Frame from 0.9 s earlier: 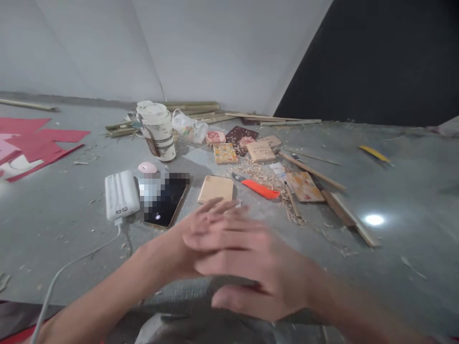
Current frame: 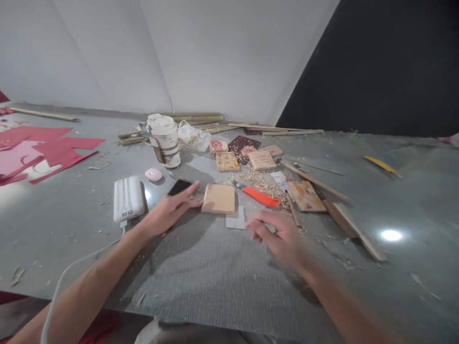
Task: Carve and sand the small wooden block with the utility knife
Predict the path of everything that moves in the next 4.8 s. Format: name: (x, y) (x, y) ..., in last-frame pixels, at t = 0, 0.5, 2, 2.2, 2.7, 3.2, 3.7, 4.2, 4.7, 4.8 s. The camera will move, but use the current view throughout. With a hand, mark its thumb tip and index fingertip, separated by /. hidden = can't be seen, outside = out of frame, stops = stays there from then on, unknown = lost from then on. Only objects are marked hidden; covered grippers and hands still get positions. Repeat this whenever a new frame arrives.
orange utility knife: (258, 196) (255, 195) (251, 203) (249, 204) (248, 205) (243, 211) (245, 209) (255, 197) (248, 212) (247, 212)
left hand: (192, 200)/(201, 187) (180, 199)/(178, 181) (227, 200)/(233, 183) (226, 202)/(234, 189) (225, 206)/(238, 194) (239, 213)/(236, 193) (242, 211)/(236, 193) (239, 206)/(235, 196) (244, 214)/(236, 191) (244, 215)/(237, 190)
right hand: (250, 221)/(248, 235) (259, 200)/(253, 195) (246, 205)/(247, 209) (243, 206)/(245, 211) (241, 207)/(244, 211) (235, 215)/(239, 214) (237, 211)/(244, 212) (247, 199)/(251, 202) (241, 215)/(246, 216) (240, 216)/(245, 216)

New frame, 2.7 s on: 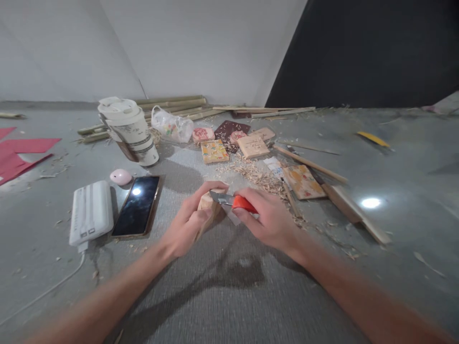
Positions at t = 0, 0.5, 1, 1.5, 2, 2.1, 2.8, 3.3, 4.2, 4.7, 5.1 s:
small plain wooden block: (208, 208) (209, 201) (210, 199) (210, 209) (210, 202) (210, 202) (204, 201) stops
orange utility knife: (242, 203) (236, 211) (238, 209) (248, 194) (241, 213) (240, 213) (249, 200) (241, 209) stops
left hand: (213, 209)/(228, 192) (231, 216)/(225, 191) (234, 213)/(226, 190) (230, 207)/(224, 195) (236, 218)/(226, 187) (237, 218)/(227, 187) (231, 207)/(217, 188) (232, 210)/(222, 188) (229, 210)/(219, 186) (229, 214)/(220, 189) (230, 207)/(220, 192)
right hand: (233, 207)/(237, 210) (226, 219)/(232, 215) (229, 214)/(237, 212) (239, 198)/(244, 200) (234, 218)/(240, 217) (232, 219)/(239, 217) (240, 202)/(246, 205) (231, 215)/(238, 217) (232, 214)/(237, 216) (229, 219)/(237, 218) (231, 213)/(239, 217)

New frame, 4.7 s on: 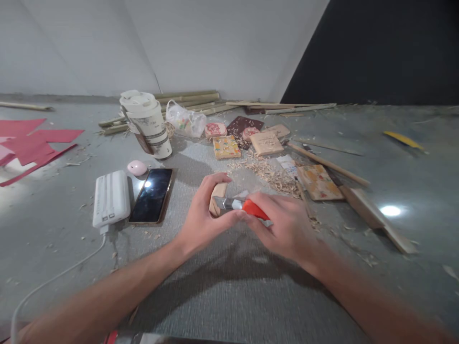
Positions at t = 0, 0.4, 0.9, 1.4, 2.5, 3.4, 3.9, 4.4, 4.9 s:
orange utility knife: (252, 207) (253, 206) (259, 199) (260, 199) (257, 206) (256, 206) (254, 203) (254, 202) (269, 192)
left hand: (242, 209)/(233, 183) (243, 202)/(233, 187) (237, 201)/(228, 181) (238, 201)/(230, 182) (245, 211)/(223, 190) (250, 205)/(220, 196) (244, 199)/(218, 195) (243, 195)/(219, 194) (232, 193)/(214, 192)
right hand: (241, 213)/(249, 214) (244, 208)/(252, 213) (251, 201)/(258, 208) (250, 201)/(256, 206) (251, 212)/(254, 210) (251, 210)/(253, 208) (247, 205)/(258, 209) (246, 202)/(258, 210) (263, 192)/(269, 195)

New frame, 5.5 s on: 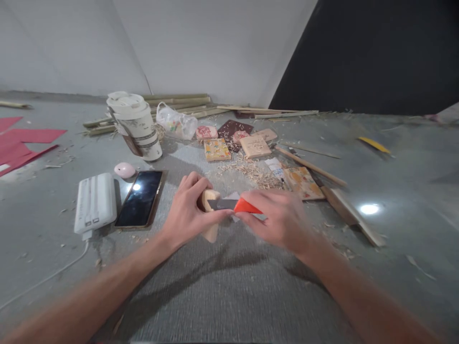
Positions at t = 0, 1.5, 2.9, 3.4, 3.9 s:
small plain wooden block: (210, 208) (197, 213) (202, 202) (203, 189) (203, 181)
orange utility knife: (244, 205) (254, 193) (242, 192) (244, 195) (245, 189)
left hand: (231, 203)/(210, 202) (194, 177)/(199, 194) (197, 175)/(198, 187) (195, 180)/(192, 180) (209, 183)/(201, 188)
right hand: (236, 209)/(244, 210) (245, 195)/(250, 200) (233, 192)/(240, 199) (234, 192)/(240, 202) (237, 188)/(240, 196)

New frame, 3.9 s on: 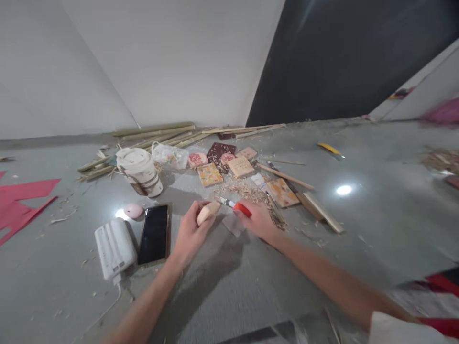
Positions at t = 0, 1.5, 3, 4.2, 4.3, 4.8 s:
small plain wooden block: (208, 212) (217, 225) (211, 225) (210, 229) stops
orange utility knife: (240, 208) (239, 228) stops
left hand: (213, 214)/(207, 218) (234, 237)/(227, 214) (234, 233)/(215, 211) (230, 228)/(214, 216) (234, 231)/(214, 214) (229, 228)/(214, 216)
right hand: (234, 210)/(237, 214) (233, 232)/(232, 227) (229, 235)/(228, 224) (231, 230)/(230, 220) stops

